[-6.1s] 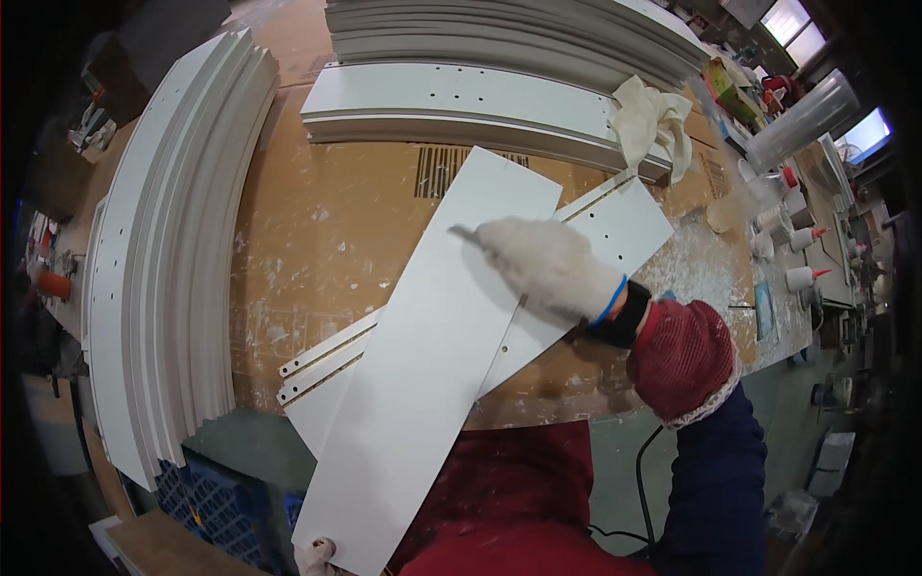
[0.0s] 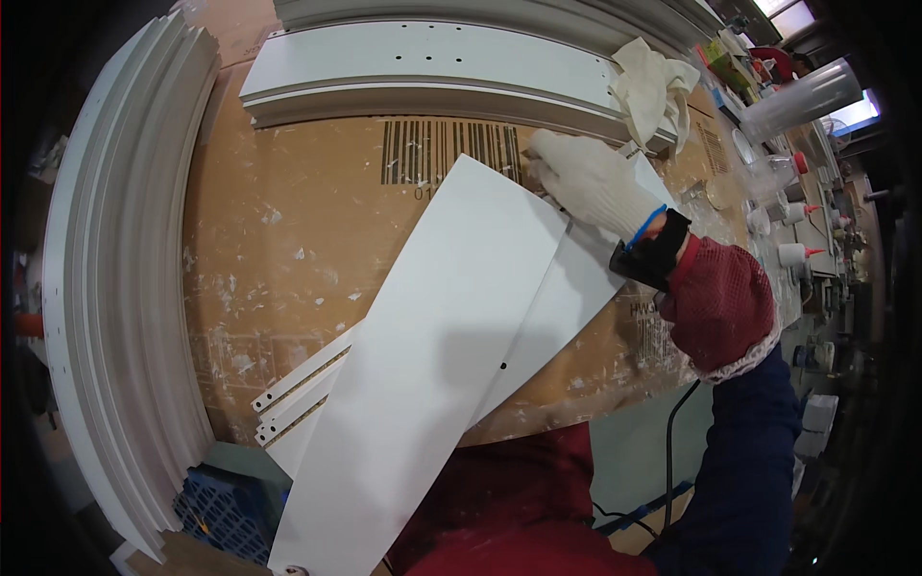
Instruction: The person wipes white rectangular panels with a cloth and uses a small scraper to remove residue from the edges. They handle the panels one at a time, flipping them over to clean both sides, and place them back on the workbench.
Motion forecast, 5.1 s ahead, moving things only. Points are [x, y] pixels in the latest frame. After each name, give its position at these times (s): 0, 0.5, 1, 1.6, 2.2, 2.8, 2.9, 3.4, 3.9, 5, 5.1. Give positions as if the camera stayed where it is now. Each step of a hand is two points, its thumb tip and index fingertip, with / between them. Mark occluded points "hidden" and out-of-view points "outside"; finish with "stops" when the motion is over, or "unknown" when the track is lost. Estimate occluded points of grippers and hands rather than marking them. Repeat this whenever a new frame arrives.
white panel with groove and drilled holes: hidden hidden hidden [429, 338] [412, 394] [395, 451] [394, 448] [401, 416] [408, 415] [388, 464] [375, 465]
small metal scraper blade: [530, 156] [520, 157] [574, 158] [547, 155] [498, 235] [435, 339] [404, 397] [401, 430] [406, 411] hidden hidden
right hand: [527, 170]/[531, 160] [530, 176]/[528, 164] [572, 178]/[572, 171] [562, 173]/[559, 158] [411, 323]/[408, 312] [451, 352]/[436, 335] [428, 404]/[410, 396] [436, 441]/[411, 427] [428, 428]/[414, 406] [425, 556]/[401, 560] [405, 503]/[369, 502]

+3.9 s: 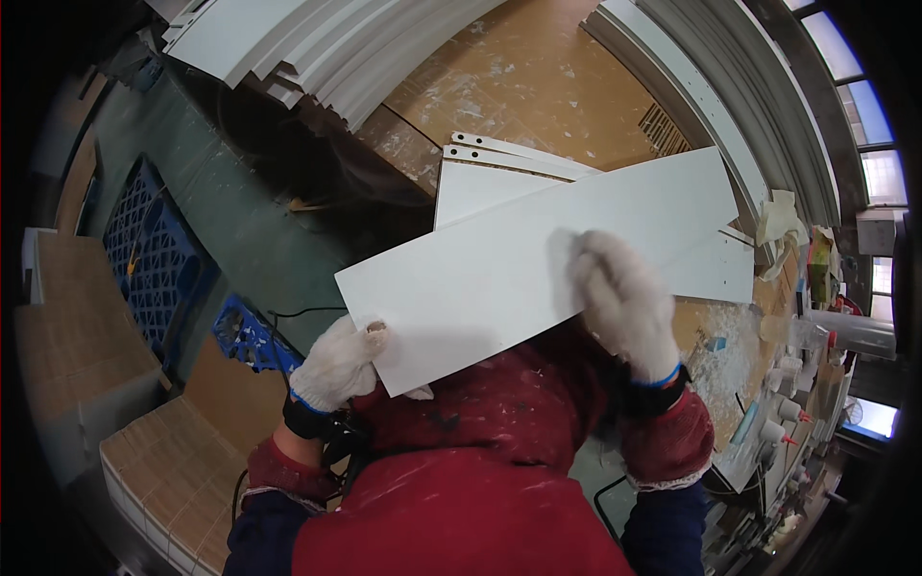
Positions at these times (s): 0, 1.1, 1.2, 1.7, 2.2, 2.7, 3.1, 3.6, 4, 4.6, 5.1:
white panel with groove and drilled holes: [547, 259] [546, 261] [533, 254] [525, 271] [537, 278] [538, 281] [523, 296] [545, 277] [554, 275] [545, 259] [568, 247]
small metal scraper blade: [579, 242] hidden hidden [592, 276] [594, 257] [596, 236] [597, 218] [495, 226] [404, 239] [601, 272] [704, 300]
left hand: [379, 334]/[401, 324] [379, 297]/[425, 293] [379, 302]/[427, 294] [397, 302]/[435, 328] [409, 304]/[450, 307] [413, 326]/[433, 303] [421, 363]/[455, 339] [433, 380]/[446, 367] [432, 376]/[443, 374] [358, 270]/[388, 258] [359, 263]/[377, 254]
right hand: [585, 266]/[585, 245] [441, 399]/[413, 386] [522, 307]/[507, 274] [593, 294]/[599, 275] [400, 408]/[396, 397] [422, 419]/[408, 397] [602, 234]/[600, 211] [420, 272]/[427, 261] [423, 261]/[430, 252] [611, 295]/[609, 276] [703, 316]/[704, 308]

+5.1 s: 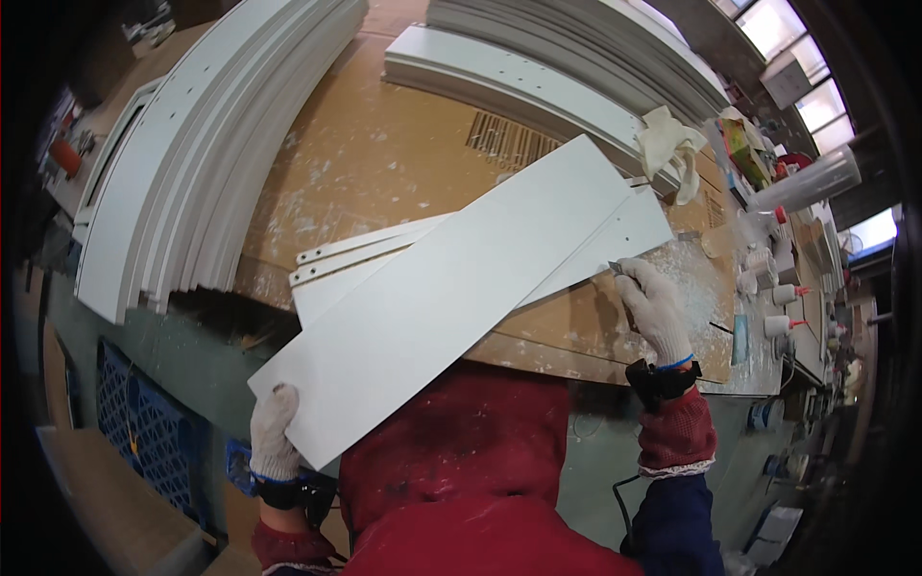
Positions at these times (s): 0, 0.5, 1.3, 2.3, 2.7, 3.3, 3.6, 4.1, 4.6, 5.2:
white panel with groove and drilled holes: [454, 292] [440, 289] [447, 301] hidden hidden hidden hidden hidden [454, 293] [461, 247]
small metal scraper blade: [615, 268] [650, 270] [545, 205] [640, 292] hidden hidden hidden hidden hidden hidden
small blue sanding pad: [655, 297] [655, 297] [655, 297] [655, 297] [672, 266] [622, 175] [611, 174] [640, 202] [658, 210] [670, 243]
left hand: [283, 389]/[298, 374] [259, 421]/[270, 406] [257, 436]/[260, 420] unknown
right hand: [620, 284]/[620, 274] [660, 275]/[656, 270] [562, 215]/[556, 205] [659, 313]/[652, 287] [677, 284]/[675, 261] [628, 160]/[623, 164] [616, 159]/[612, 164] [643, 192]/[637, 194] [667, 203]/[661, 198] [687, 238]/[679, 225]

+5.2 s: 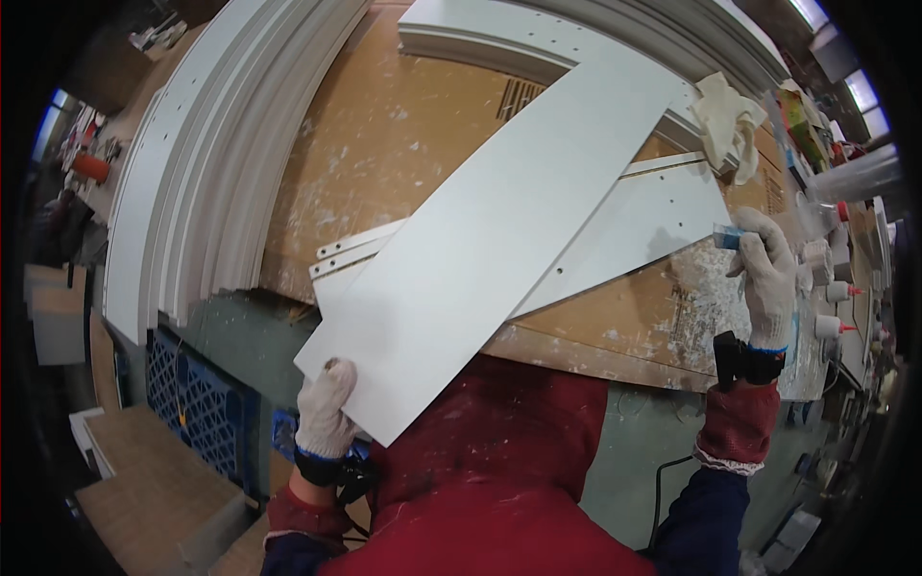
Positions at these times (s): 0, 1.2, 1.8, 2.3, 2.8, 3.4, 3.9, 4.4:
white panel with groove and drilled holes: [497, 230] [566, 263] [556, 269] [510, 232] [588, 253] [548, 238] [538, 242] [531, 238]
small blue sanding pad: [728, 238] [545, 447] [574, 437] [599, 391] [574, 367] [568, 344] [617, 369] [673, 318]
left hand: [334, 361]/[347, 348] [491, 364]/[512, 368] [492, 388]/[503, 366] [378, 399]/[366, 358] [386, 394]/[398, 356] [388, 352]/[359, 310] [365, 372]/[398, 338] [369, 404]/[360, 374]
right hand: [747, 233]/[739, 214] [556, 449]/[563, 425] [591, 434]/[589, 409] [614, 376]/[603, 325] [579, 340]/[572, 296] [579, 318]/[565, 285] [626, 340]/[606, 319] [707, 300]/[710, 269]

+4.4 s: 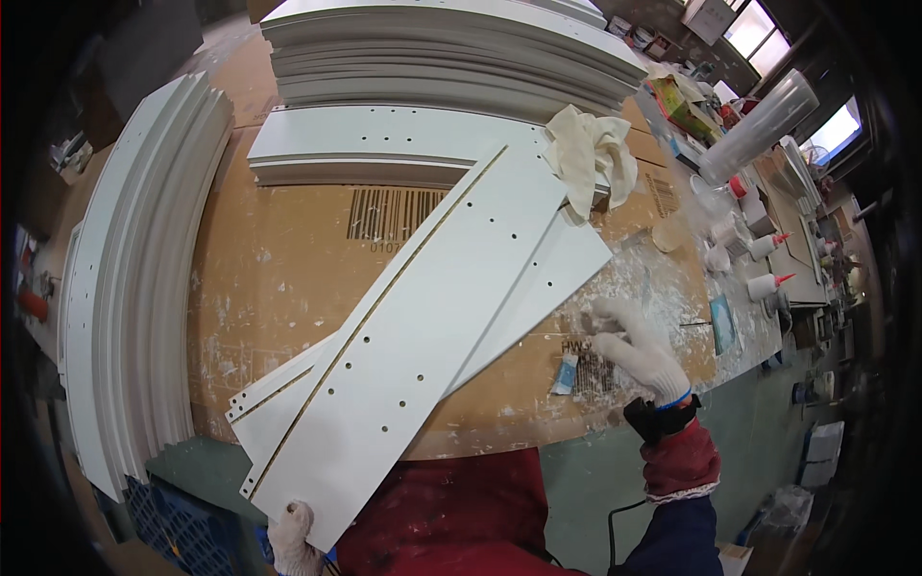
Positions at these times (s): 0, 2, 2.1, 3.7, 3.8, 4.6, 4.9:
white panel with groove and drilled holes: [415, 334] [417, 397] [425, 384] [306, 429] [306, 428] [335, 414] [368, 357]
cream wiping cloth: [589, 156] [459, 225] [472, 216] [272, 320] [270, 319] [552, 160] [594, 203]
left hand: [315, 518]/[301, 493] [325, 540]/[316, 532] [330, 545]/[315, 532] [298, 495]/[254, 463] [297, 493]/[255, 461] [296, 489]/[315, 449] [296, 523]/[291, 492]
right hand: [600, 342]/[598, 308] [429, 335]/[401, 309] [447, 307]/[422, 280] [338, 327]/[314, 282] [342, 323]/[311, 280] [594, 179]/[595, 172] [617, 211]/[610, 218]

